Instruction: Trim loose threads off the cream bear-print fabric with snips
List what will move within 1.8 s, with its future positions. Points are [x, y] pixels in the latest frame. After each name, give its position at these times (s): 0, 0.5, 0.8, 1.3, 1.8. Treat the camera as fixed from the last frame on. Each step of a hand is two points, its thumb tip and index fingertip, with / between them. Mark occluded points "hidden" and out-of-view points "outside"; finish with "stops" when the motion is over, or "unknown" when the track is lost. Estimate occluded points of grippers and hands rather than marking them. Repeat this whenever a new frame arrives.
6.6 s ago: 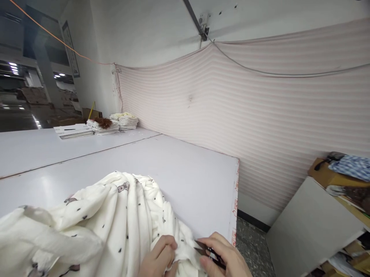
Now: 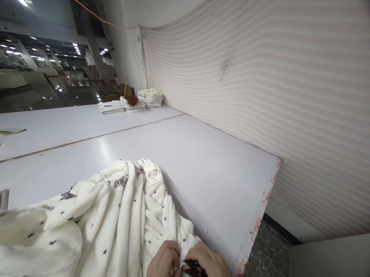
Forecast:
dark thread snips: hidden [203, 259] [206, 249] [210, 232] [212, 223]
cream bear-print fabric: hidden [108, 224] [104, 223] [100, 228] [92, 237]

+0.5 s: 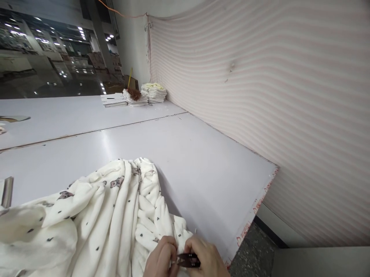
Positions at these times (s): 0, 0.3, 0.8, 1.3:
dark thread snips: [187, 261] [191, 252] [196, 238] [198, 231]
cream bear-print fabric: [101, 223] [98, 223] [94, 227] [85, 235]
left hand: [171, 251]/[172, 264] [171, 246]/[170, 259] [172, 242]/[172, 254] [173, 242]/[171, 254]

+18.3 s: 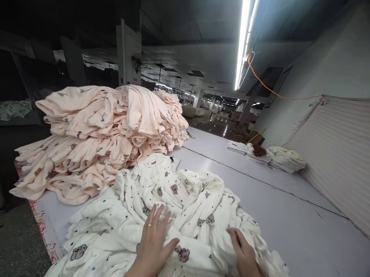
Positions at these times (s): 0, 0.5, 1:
cream bear-print fabric: [168, 223] [171, 236] [173, 249]

